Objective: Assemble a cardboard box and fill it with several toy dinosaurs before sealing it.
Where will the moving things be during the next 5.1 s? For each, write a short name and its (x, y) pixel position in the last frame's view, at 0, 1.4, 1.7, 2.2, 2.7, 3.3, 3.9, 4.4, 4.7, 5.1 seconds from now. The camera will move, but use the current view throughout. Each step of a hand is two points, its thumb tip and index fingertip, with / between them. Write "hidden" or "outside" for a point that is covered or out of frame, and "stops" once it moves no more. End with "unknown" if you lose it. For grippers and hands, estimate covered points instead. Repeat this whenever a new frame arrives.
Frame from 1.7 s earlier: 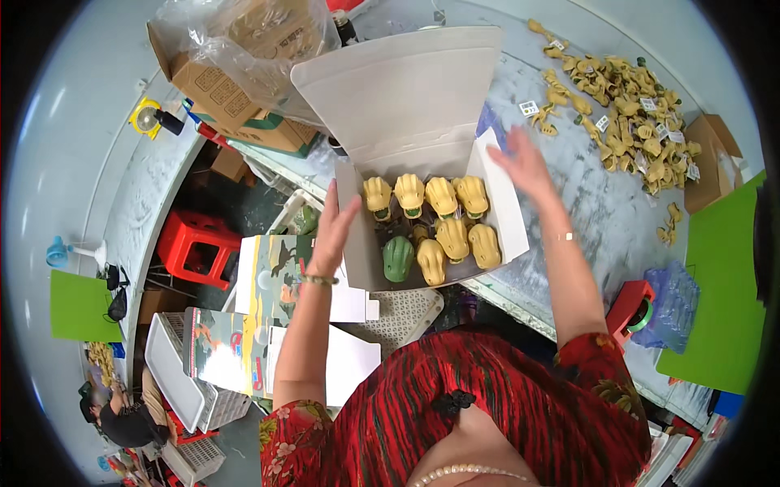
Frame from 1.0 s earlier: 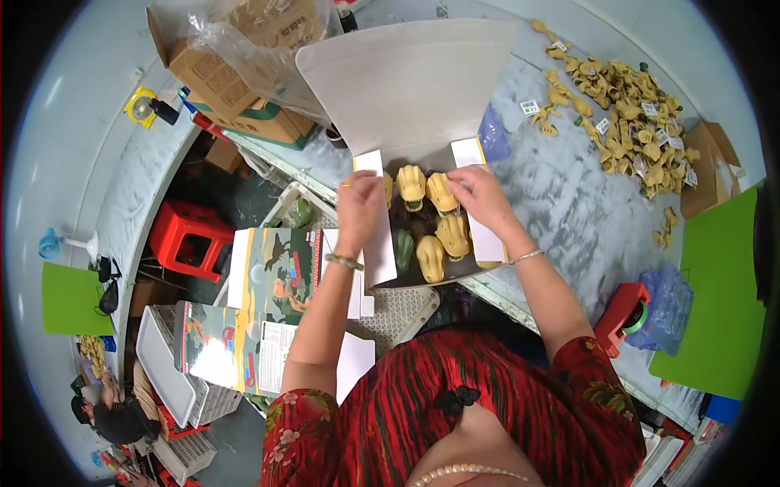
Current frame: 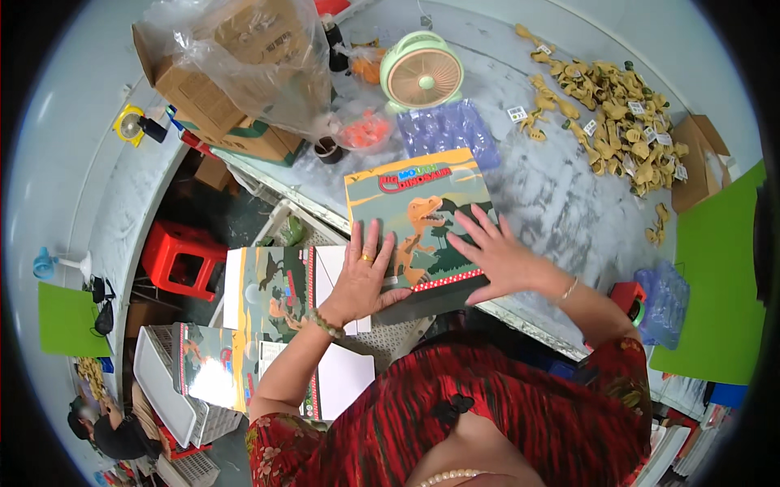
dinosaur-printed cardboard box: (424, 231) (426, 207) (426, 204) (427, 202) (425, 205) stops
left hand: (409, 291)/(394, 236) (408, 282)/(426, 242) (431, 285)/(425, 230) (411, 280)/(421, 239) (409, 285)/(419, 240) (413, 285)/(422, 238) (398, 278)/(410, 252) (389, 279)/(388, 253) (382, 289)/(378, 257) (373, 273)/(371, 246)
right hand: (472, 289)/(456, 230) (478, 255)/(458, 249) (474, 275)/(458, 243) (468, 267)/(457, 238) (456, 272)/(442, 239) (453, 275)/(436, 237) (459, 265)/(443, 245) (486, 259)/(483, 225) (503, 254)/(503, 221) (504, 243)/(502, 221)

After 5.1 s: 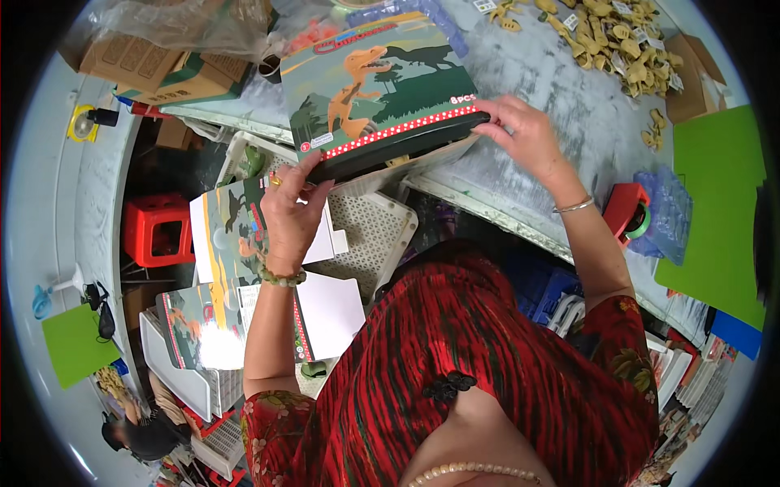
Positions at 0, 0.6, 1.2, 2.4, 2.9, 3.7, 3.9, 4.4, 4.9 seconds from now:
dinosaur-printed cardboard box: (380, 97) (379, 96) (375, 95) (453, 128) stops
strip of clear tape: hidden hidden hidden hidden hidden (615, 249) (612, 260) (595, 265) (578, 273)
left hand: (328, 185)/(318, 153) (327, 188)/(323, 162) (363, 188)/(372, 146) (585, 255)/(602, 240) (589, 248)/(600, 239) (592, 253)/(601, 243) (594, 254)/(601, 242) (592, 254)/(601, 242) (587, 245)/(599, 237)
right hand: (481, 129)/(474, 103) (477, 136)/(478, 116) (438, 164)/(422, 132) (612, 247)/(606, 248) (608, 243)/(606, 246) (618, 249)/(613, 252) (613, 261)/(606, 267) (595, 267)/(588, 274) (577, 276)/(573, 281)

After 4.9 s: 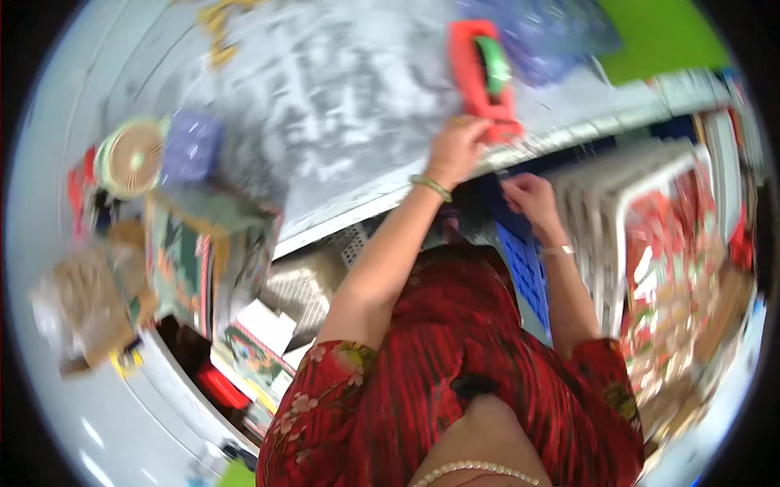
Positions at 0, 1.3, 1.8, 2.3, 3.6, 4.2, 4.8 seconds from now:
dinosaur-printed cardboard box: (207, 256) (185, 260) (186, 253) (190, 255) (107, 42) (159, 46) (159, 54)
strip of clear tape: (502, 179) (230, 272) (239, 274) (245, 275) hidden hidden hidden
left hand: (480, 148)/(484, 126) (236, 293)/(220, 291) (238, 294)/(222, 294) (239, 294)/(222, 292) (97, 107)/(100, 93) (129, 71)/(135, 66) (209, 206)/(206, 213)
right hand: (503, 184)/(505, 192) (229, 272)/(242, 276) (238, 272)/(253, 270) (250, 275)/(258, 260) outside (167, 5)/(173, 4) (234, 116)/(241, 113)

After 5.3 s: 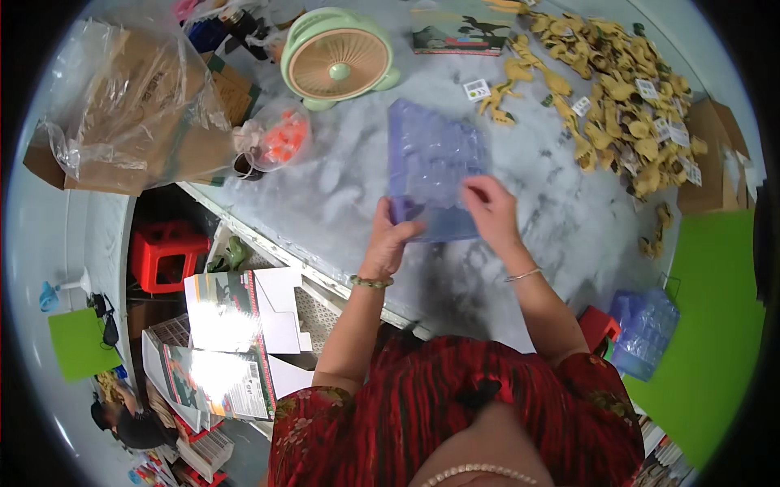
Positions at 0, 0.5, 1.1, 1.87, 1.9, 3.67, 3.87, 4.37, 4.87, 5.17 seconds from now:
stack of bluish plastic trays: (436, 170) (493, 197) (503, 203) (502, 200) (501, 200) (668, 334) (653, 323) stops
clear plastic tray: hidden hidden hidden hidden hidden (667, 439) (666, 357) (489, 229) stops
left hand: (418, 221)/(407, 198) (495, 251)/(471, 219) (504, 256)/(478, 224) (500, 253)/(480, 225) (499, 252)/(479, 224) (648, 272)/(646, 278) (644, 285)/(637, 291) (488, 221)/(519, 215) (406, 265)/(391, 248) (320, 382)/(315, 378)
right hand: (467, 188)/(471, 182) (483, 207)/(482, 212) (497, 198)/(489, 198) (498, 192)/(495, 190) (496, 193)/(492, 190) unknown

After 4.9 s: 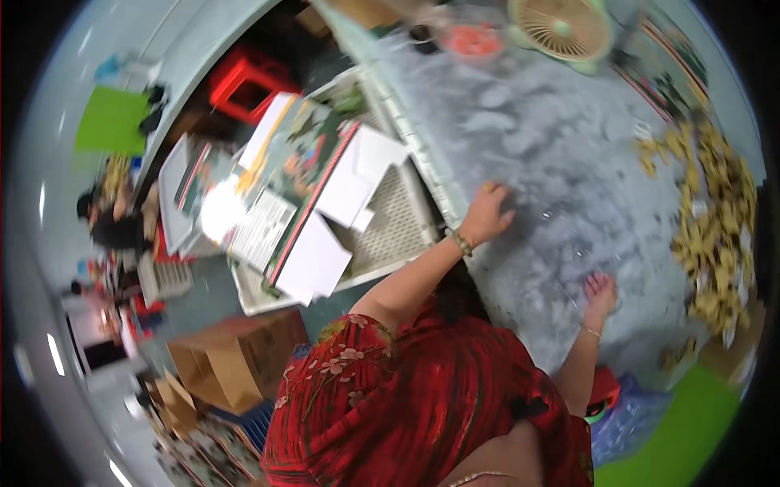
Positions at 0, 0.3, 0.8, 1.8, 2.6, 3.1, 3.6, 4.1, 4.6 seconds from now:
clear plastic tray: (561, 241) (561, 241) (561, 241) (561, 241) (561, 241) (547, 260) (572, 246) stops
green toy dinosaur: (350, 101) (350, 101) (350, 101) (411, 130) (583, 313) (615, 269) (574, 236) (573, 237) (623, 208)
left hand: (508, 213)/(506, 189) (342, 267)/(340, 261) (327, 231)/(309, 204) (346, 160)/(342, 139) (540, 298)/(541, 288) (537, 249)/(532, 200) (548, 253)/(544, 205) (555, 246)/(543, 205) (552, 244)/(542, 205)
right hand: (611, 275)/(605, 273) (620, 262)/(619, 266) (387, 106)/(385, 96) (466, 121)/(463, 111) (561, 300)/(573, 289) (607, 237)/(621, 232) (570, 207)/(582, 194) (571, 208)/(580, 195) (609, 177)/(621, 167)

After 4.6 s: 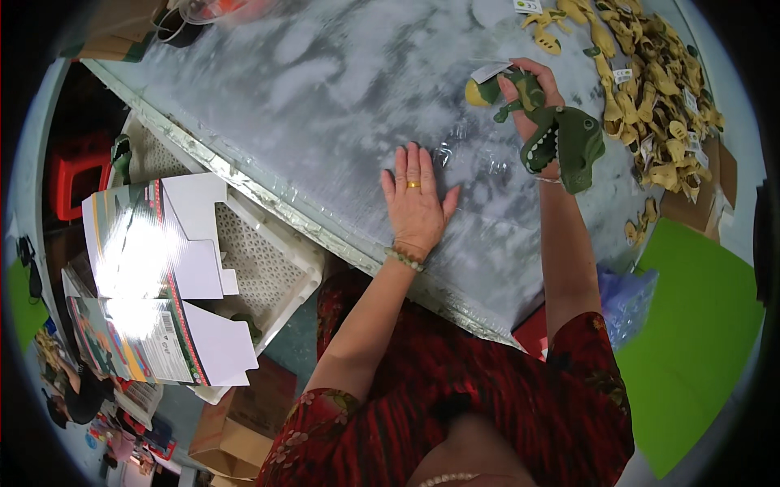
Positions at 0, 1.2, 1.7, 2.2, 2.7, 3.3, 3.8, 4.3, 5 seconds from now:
clear plastic tray: (475, 164) (467, 165) (466, 166) (464, 164) (471, 165) (483, 143) (485, 151) (477, 165) (477, 165)
green toy dinosaur: (542, 122) (484, 196) (492, 175) (486, 179) (481, 177) (496, 185) (472, 186) (464, 190) (464, 190)
yellow toy dinosaur: (545, 27) (545, 27) (545, 27) (545, 27) (545, 27) (545, 27) (545, 27) (545, 27) (518, 40)
left hand: (454, 188)/(421, 150) (458, 190)/(415, 147) (453, 192)/(414, 148) (451, 193)/(414, 149) (457, 196)/(421, 153) (445, 202)/(410, 162) (428, 189)/(398, 153) (351, 163)/(344, 144) (488, 29)/(484, 31)
right hand: (503, 81)/(516, 62) (459, 145)/(464, 125) (447, 143)/(452, 126) (451, 151)/(463, 115) (479, 194)/(467, 151) (448, 163)/(468, 166) (430, 156)/(452, 155) (549, 54)/(560, 47) (499, 91)/(503, 61)

